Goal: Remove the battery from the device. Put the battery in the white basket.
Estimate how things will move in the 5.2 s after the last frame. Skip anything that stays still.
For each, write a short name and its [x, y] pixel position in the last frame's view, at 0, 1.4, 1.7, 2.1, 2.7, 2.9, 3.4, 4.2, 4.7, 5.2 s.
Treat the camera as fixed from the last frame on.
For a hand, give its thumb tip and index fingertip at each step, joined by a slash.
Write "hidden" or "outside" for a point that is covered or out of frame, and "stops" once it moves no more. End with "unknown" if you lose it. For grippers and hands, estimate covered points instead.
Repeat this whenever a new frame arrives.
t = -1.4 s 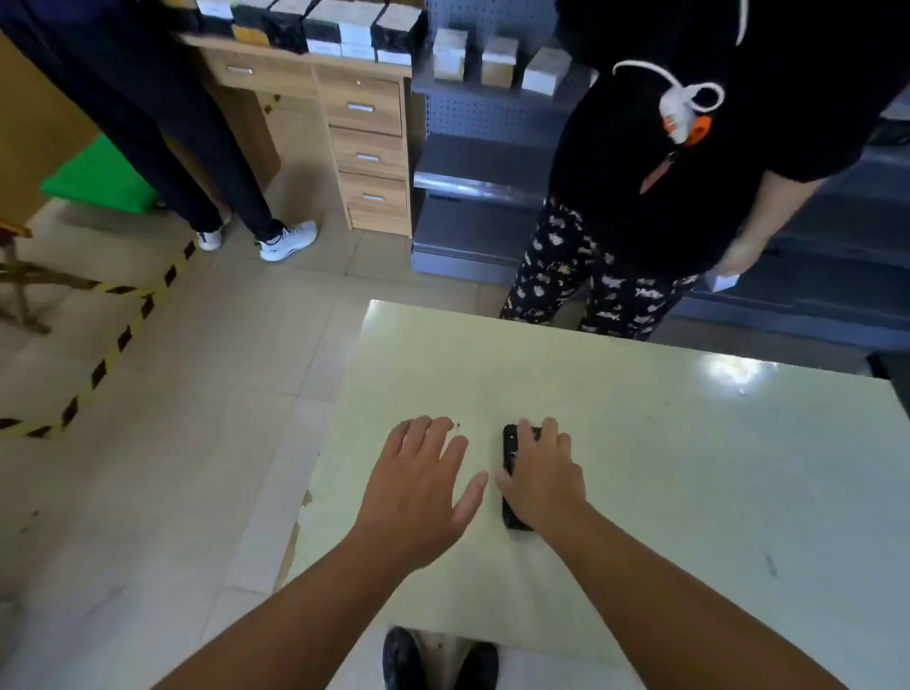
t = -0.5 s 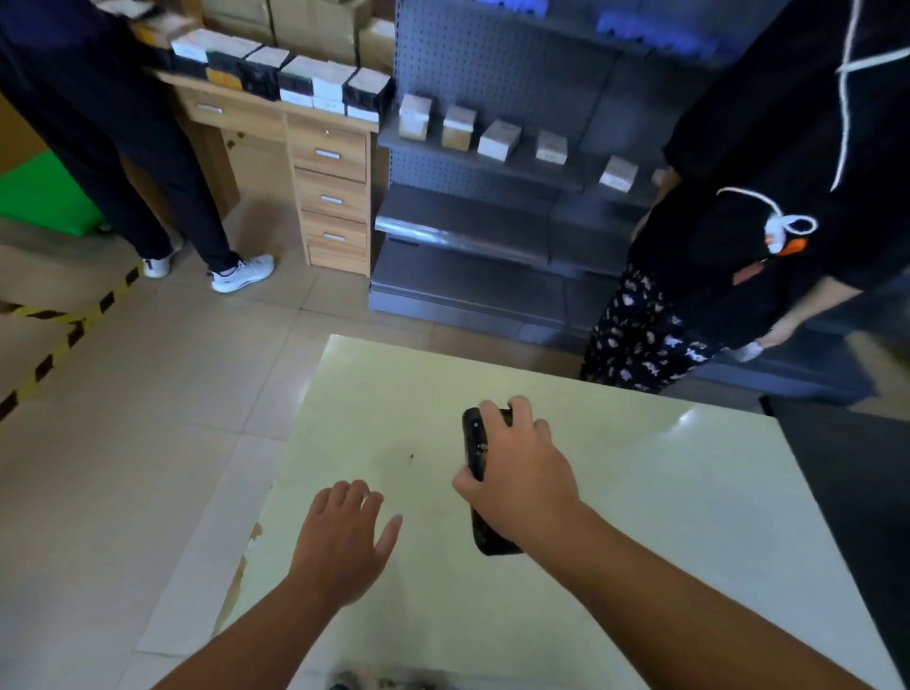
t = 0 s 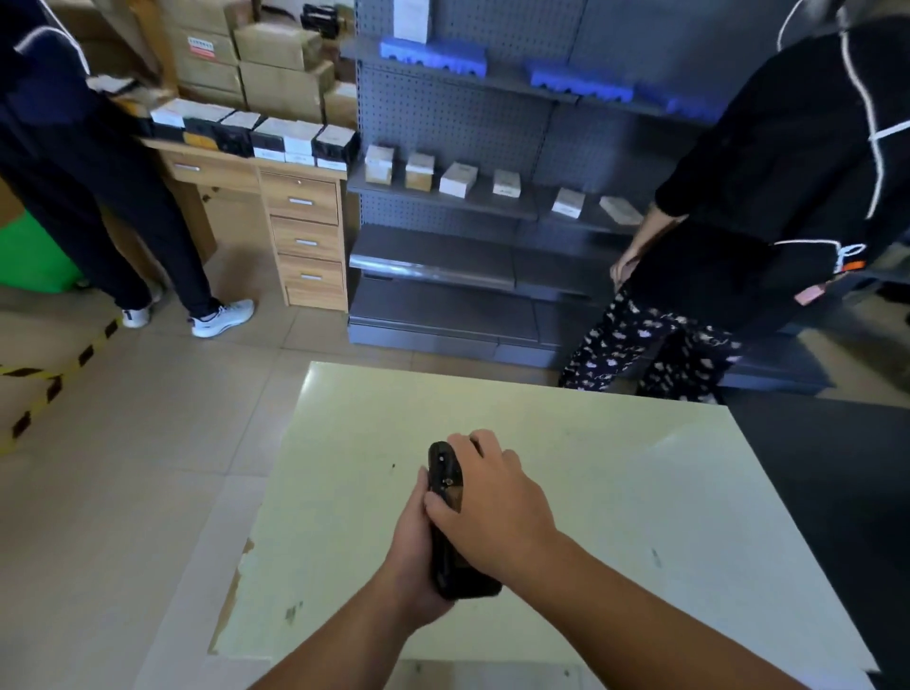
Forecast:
black handheld scanner device: [455, 524] [448, 538] [448, 549] [440, 515] [431, 518] [429, 522] [432, 529] [427, 477] [435, 506] [432, 498]
worn brown-black battery cover: hidden [449, 549] [451, 558] [444, 530] [434, 536] [433, 540] [437, 550] [430, 488] [462, 442] [502, 487]
left hand: [432, 465]/[490, 484] [432, 466]/[494, 484] [447, 473]/[508, 502] [415, 454]/[478, 469] [393, 459]/[455, 472] [397, 460]/[459, 470] [401, 464]/[461, 476] [397, 443]/[454, 445] [404, 452]/[466, 459] [410, 456]/[456, 465]
right hand: [428, 483]/[446, 441] [476, 492]/[450, 462] [481, 495]/[463, 461] [458, 464]/[459, 428] [439, 484]/[419, 455] [441, 487]/[417, 458] [450, 506]/[441, 459] [413, 496]/[434, 443] [441, 444]/[468, 394] [497, 493]/[509, 479]

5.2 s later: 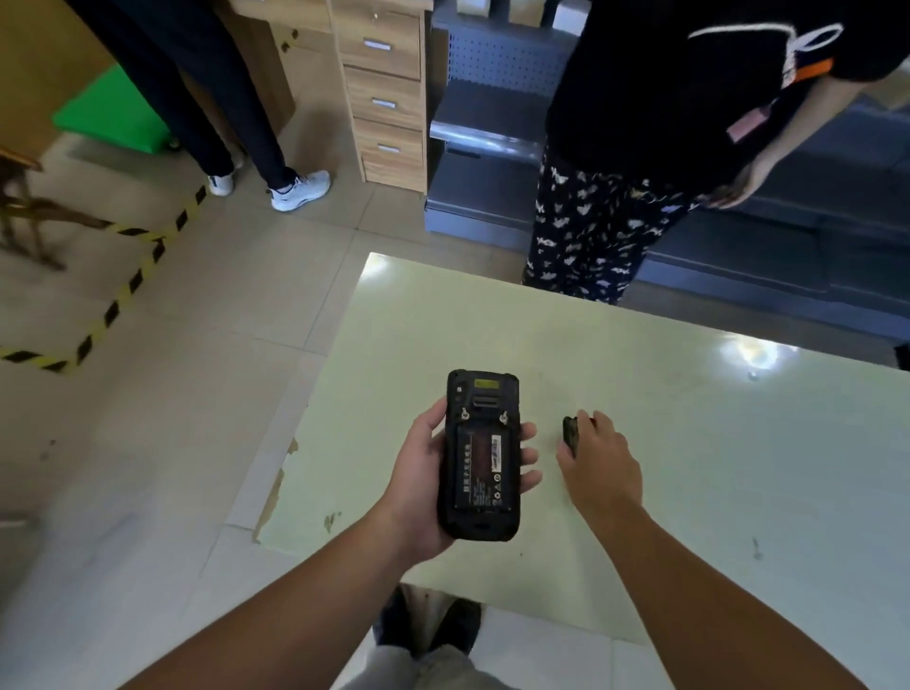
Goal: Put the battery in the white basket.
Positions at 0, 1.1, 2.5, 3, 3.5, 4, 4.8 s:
black handheld scanner device: [482, 455] [480, 482] [460, 451] [452, 440] stops
worn brown-black battery cover: [573, 435] hidden [568, 459] stops
black battery with label: [482, 468] [473, 488] [568, 533] [585, 502] [871, 619] outside outside
left hand: [461, 400]/[519, 417] [444, 418]/[512, 458] [463, 434]/[457, 432] [517, 508]/[529, 463] [787, 616]/[785, 572] outside outside
right hand: [565, 440]/[583, 426] [485, 536]/[485, 468] [545, 544]/[562, 504] [574, 518]/[590, 472] [871, 641]/[909, 619] outside outside

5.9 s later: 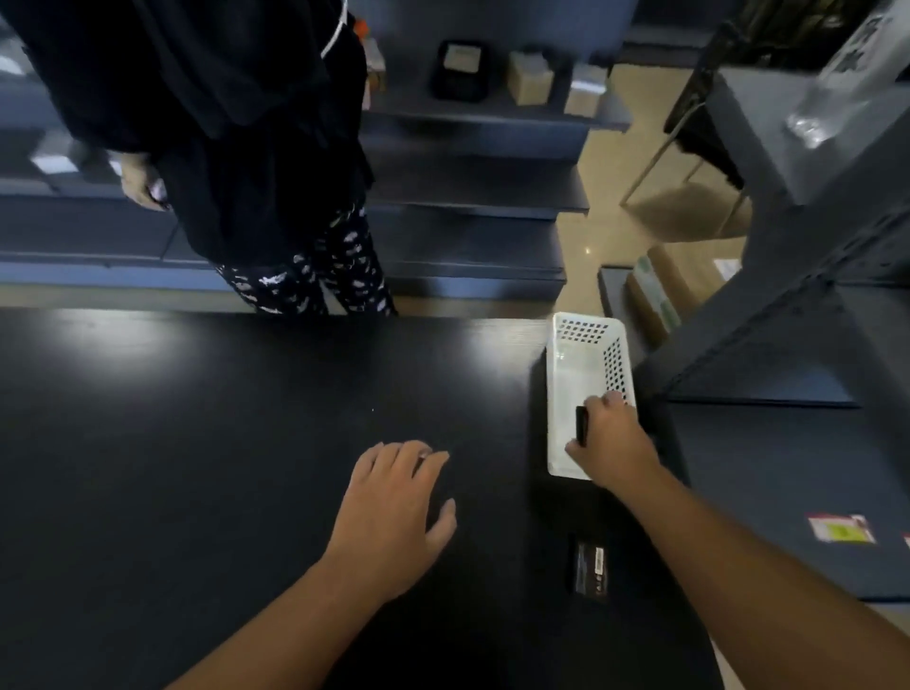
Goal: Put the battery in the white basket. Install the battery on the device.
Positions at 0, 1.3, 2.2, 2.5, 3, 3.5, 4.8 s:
black battery with label: [583, 425] [573, 449] hidden hidden hidden hidden hidden
black battery with label: [590, 569] [575, 581] outside outside outside outside outside
left hand: [455, 500]/[446, 453] [368, 586]/[366, 541] outside outside outside outside outside
right hand: [568, 442]/[589, 412] [554, 598]/[556, 544] outside outside outside outside outside

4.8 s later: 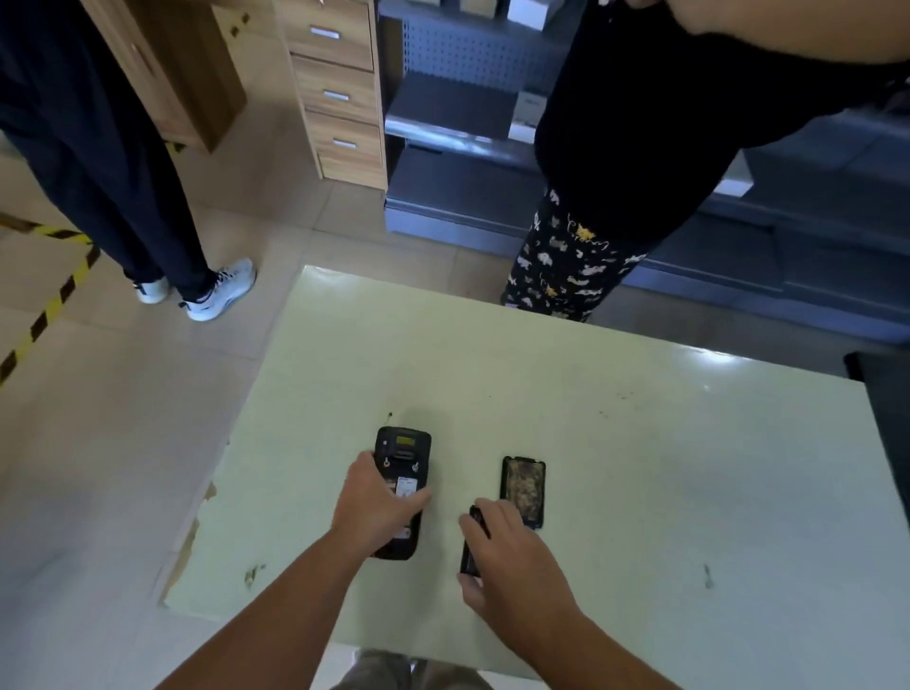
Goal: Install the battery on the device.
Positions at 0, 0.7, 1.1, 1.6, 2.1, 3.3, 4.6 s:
black handheld scanner device: [400, 491] [437, 487] [437, 498] [433, 493] [409, 482] [427, 471] [452, 470]
worn brown-black battery cover: [522, 491] [522, 491] [520, 488] [517, 485] [514, 482] [425, 497] [451, 483]
black battery with label: [473, 542] [417, 535] [429, 522] [433, 502] [406, 495] hidden hidden
left hand: [434, 493]/[394, 472] [402, 442]/[473, 472] [410, 448]/[473, 473] [407, 439]/[479, 463] [378, 436]/[453, 450] [402, 419]/[467, 427] [442, 419]/[482, 419]
right hand: [468, 591]/[468, 542] [391, 592]/[410, 509] [392, 558]/[413, 471] [394, 561]/[521, 394] [485, 502]/[513, 445] [434, 466]/[411, 435] [471, 438]/[450, 420]

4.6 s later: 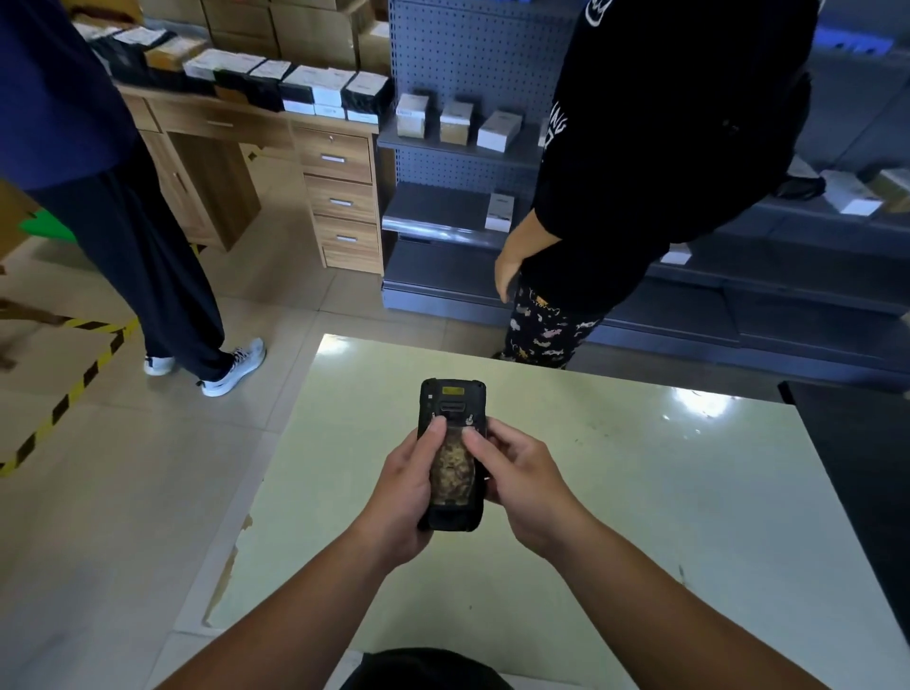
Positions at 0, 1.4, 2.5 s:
black handheld scanner device: [452, 455] [450, 481] [462, 513]
worn brown-black battery cover: [452, 471] [450, 492] hidden
left hand: [443, 420]/[471, 422] [432, 452]/[450, 466] [407, 511]/[396, 483]
right hand: [464, 432]/[449, 421] [473, 446]/[460, 453] [441, 499]/[473, 457]

